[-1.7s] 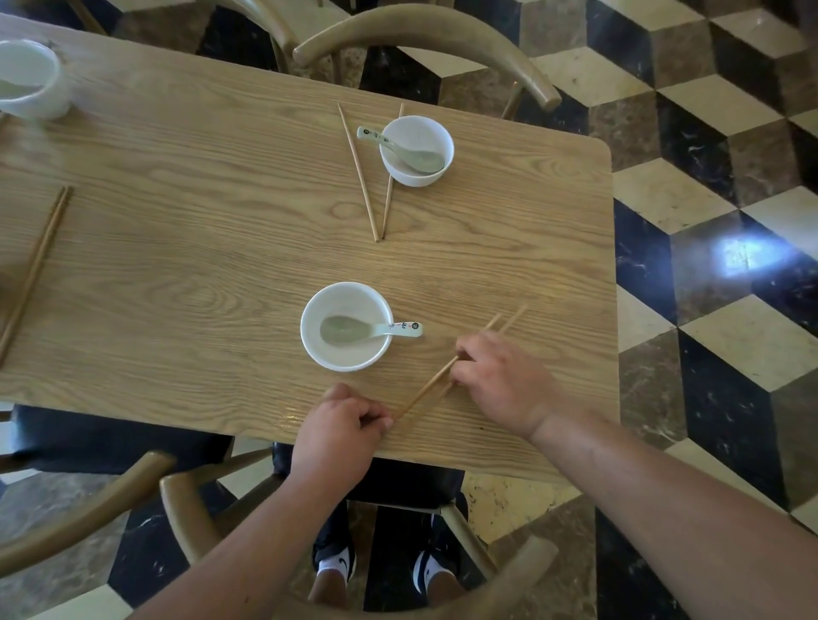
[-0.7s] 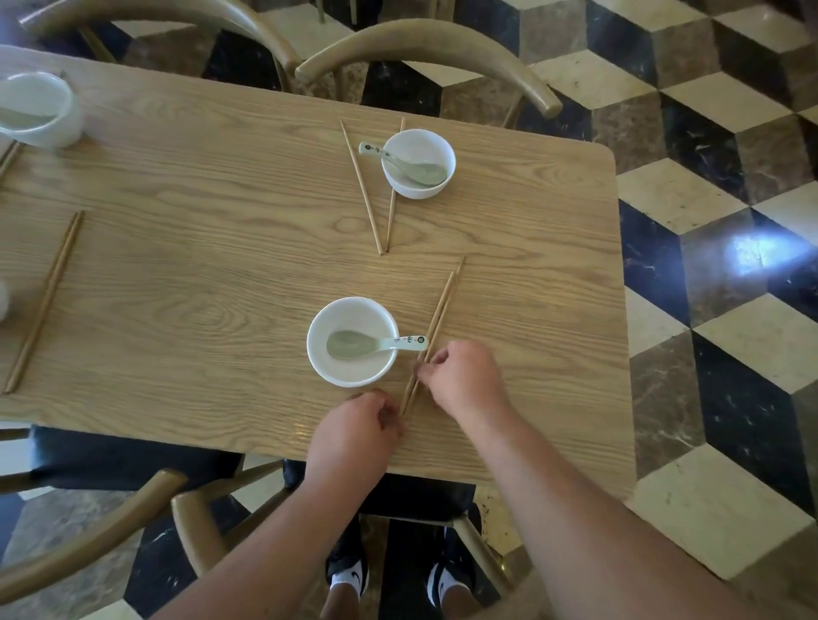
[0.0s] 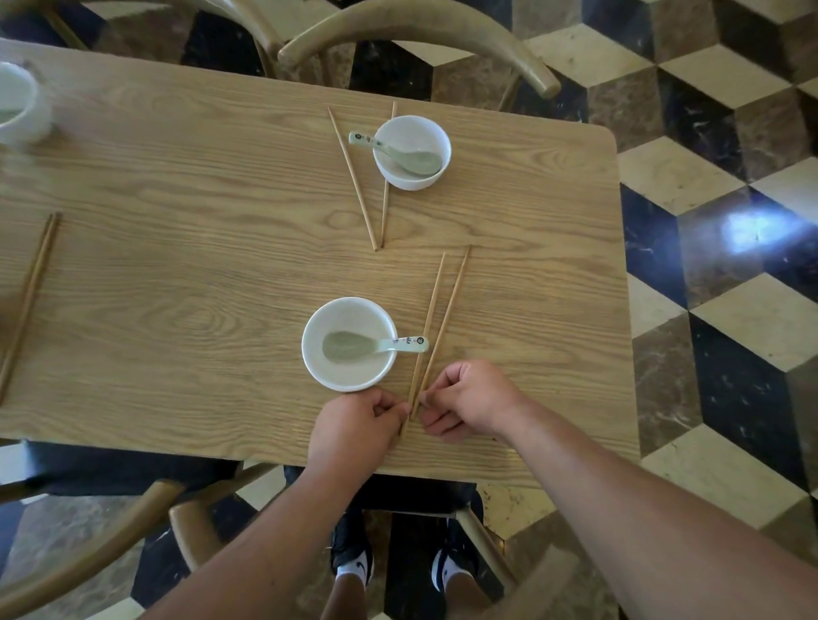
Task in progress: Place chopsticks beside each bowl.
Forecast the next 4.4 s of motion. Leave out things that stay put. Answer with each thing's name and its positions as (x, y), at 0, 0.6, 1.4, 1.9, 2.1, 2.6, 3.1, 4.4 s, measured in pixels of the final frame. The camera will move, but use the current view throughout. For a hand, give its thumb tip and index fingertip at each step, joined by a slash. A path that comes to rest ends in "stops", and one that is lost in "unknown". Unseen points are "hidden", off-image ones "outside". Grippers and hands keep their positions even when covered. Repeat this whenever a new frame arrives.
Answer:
wooden chopstick: (442, 331) (452, 338) (429, 335) stops
left hand: (406, 404)/(400, 419) (404, 409)/(399, 421) (404, 409)/(398, 423) (407, 400)/(403, 412) (407, 400)/(403, 413) (409, 401)/(405, 414) (297, 349)/(289, 356) (413, 411)/(393, 450)
right hand: (420, 398)/(428, 400) (420, 388)/(429, 400) (425, 400)/(428, 412) (419, 403)/(426, 408) (417, 404)/(425, 410) (416, 402)/(424, 409) (426, 319)/(423, 317) (418, 410)/(433, 430)

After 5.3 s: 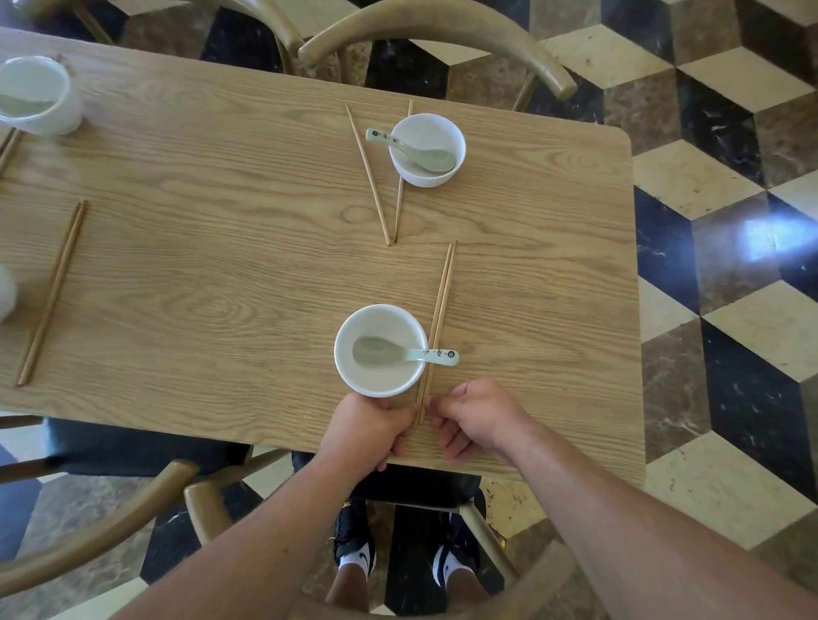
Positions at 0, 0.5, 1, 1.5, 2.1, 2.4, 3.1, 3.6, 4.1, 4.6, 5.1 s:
left hand: (410, 411)/(400, 438) (410, 416)/(399, 439) (416, 415)/(400, 440) (337, 361)/(334, 335) (329, 374)/(330, 390) (731, 463)/(718, 471) unknown
right hand: (425, 401)/(435, 421) (424, 408)/(436, 423) (427, 398)/(435, 421) (426, 343)/(416, 334) (525, 387)/(524, 376) outside unknown

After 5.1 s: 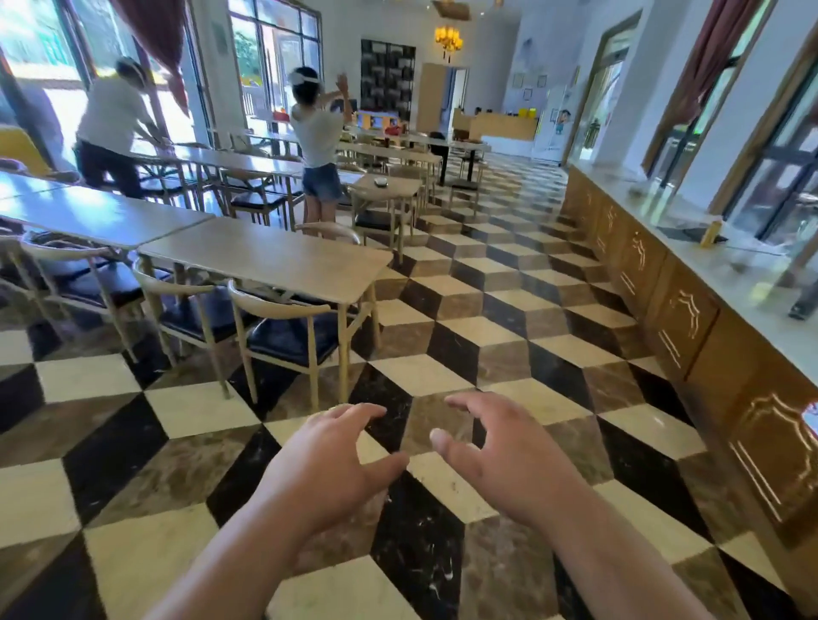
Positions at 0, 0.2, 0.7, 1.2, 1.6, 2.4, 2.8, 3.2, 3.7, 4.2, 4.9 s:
left hand: (415, 448)/(388, 389) (322, 386)/(303, 345) outside outside outside outside outside outside outside outside outside
right hand: (429, 426)/(442, 390) (319, 363)/(333, 338) outside outside outside outside outside outside outside outside outside

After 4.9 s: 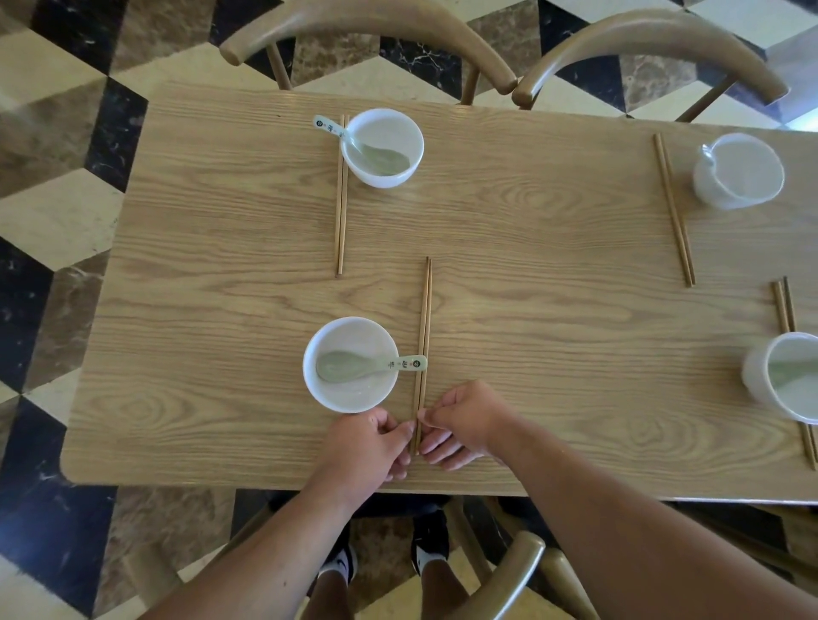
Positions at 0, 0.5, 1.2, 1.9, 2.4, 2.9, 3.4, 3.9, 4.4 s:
left hand: (408, 424)/(400, 446) (410, 424)/(401, 446) (410, 424)/(400, 445) (410, 423)/(400, 445) (410, 423)/(402, 444) (339, 396)/(318, 444) (328, 381)/(322, 348) (398, 441)/(401, 437) (402, 422)/(411, 423)
right hand: (418, 414)/(428, 432) (426, 416)/(428, 434) (435, 417)/(427, 436) (430, 422)/(429, 437) (424, 416)/(429, 436) (450, 364)/(444, 375) (399, 368)/(393, 343) (437, 416)/(436, 416) (421, 429)/(417, 437)

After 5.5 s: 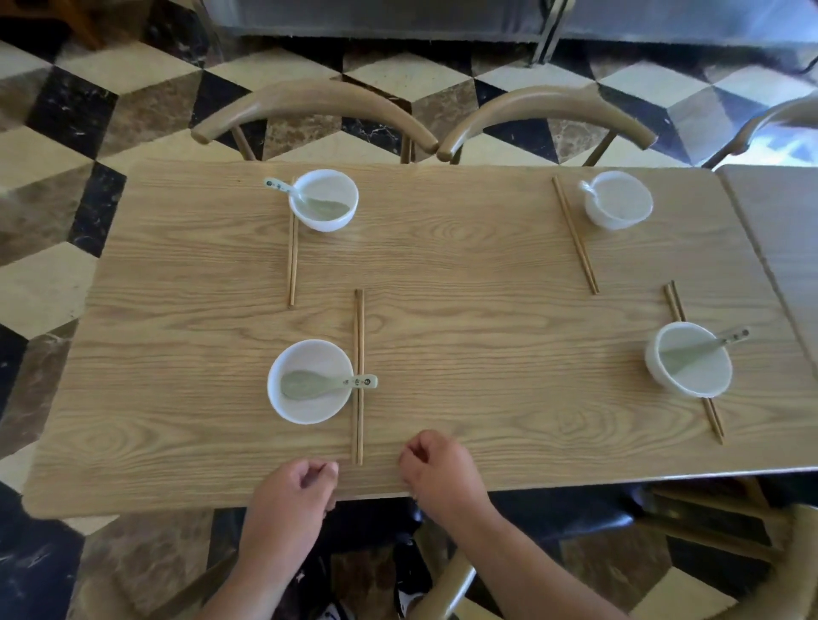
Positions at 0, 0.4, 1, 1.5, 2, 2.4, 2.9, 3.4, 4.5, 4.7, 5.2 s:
white bowl: (689, 359) (689, 359) (689, 359) (682, 359) (671, 373) stops
pale green spoon: (702, 350) (702, 350) (702, 350) (688, 355) (678, 373) (684, 370) stops
wooden chopstick: (691, 363) (691, 363) (691, 363) (691, 363) (691, 363) (691, 363) (693, 361) (686, 365) (732, 367) (750, 354) (690, 396)
wooden chopstick: (698, 359) (698, 359) (698, 359) (698, 359) (698, 359) (698, 359) (698, 359) (699, 365) (744, 367) (764, 355) (718, 386)
left hand: (333, 464)/(342, 478) (438, 467)/(441, 484) (594, 459)/(602, 476) (694, 361)/(667, 341) (665, 390)/(637, 375) (721, 423)/(721, 442) (732, 419)/(730, 438) (727, 421)/(724, 435) (719, 423)/(711, 434) (724, 425)/(717, 435) (716, 423)/(717, 432)
right hand: (402, 452)/(403, 467) (500, 466)/(495, 481) (672, 474)/(667, 486) (742, 329)/(727, 317) (746, 361)/(735, 344) (741, 402)/(740, 417) (741, 389)/(741, 411) (723, 384)/(752, 399) (761, 365)/(758, 364) (783, 360)/(785, 362) (722, 389)/(736, 395)

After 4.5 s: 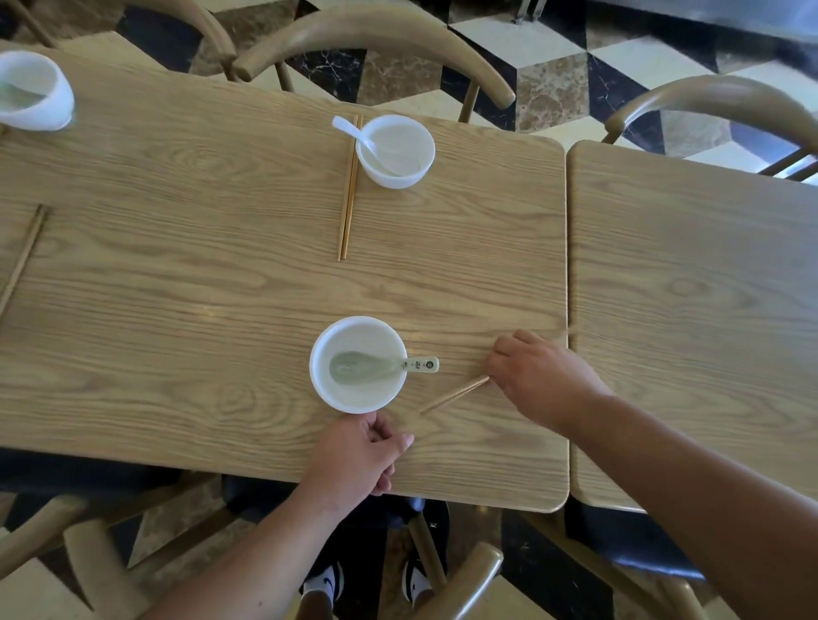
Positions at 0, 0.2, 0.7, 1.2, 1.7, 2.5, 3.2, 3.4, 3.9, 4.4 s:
wooden chopstick: (489, 377) (515, 366) (411, 400) (401, 389) (422, 384) (418, 378) stops
wooden chopstick: (493, 378) (518, 369) (441, 393) (423, 377) (429, 378) (424, 376) stops
left hand: (408, 435)/(390, 445) (411, 438)/(399, 448) (408, 435)/(402, 445) (405, 437)/(397, 444) (402, 437)/(406, 440) (402, 431)/(401, 444) (403, 442)/(410, 442) stops
right hand: (501, 379)/(495, 376) (522, 377)/(526, 380) (429, 396)/(442, 407) (417, 410)/(428, 425) (423, 441)/(420, 448) stops

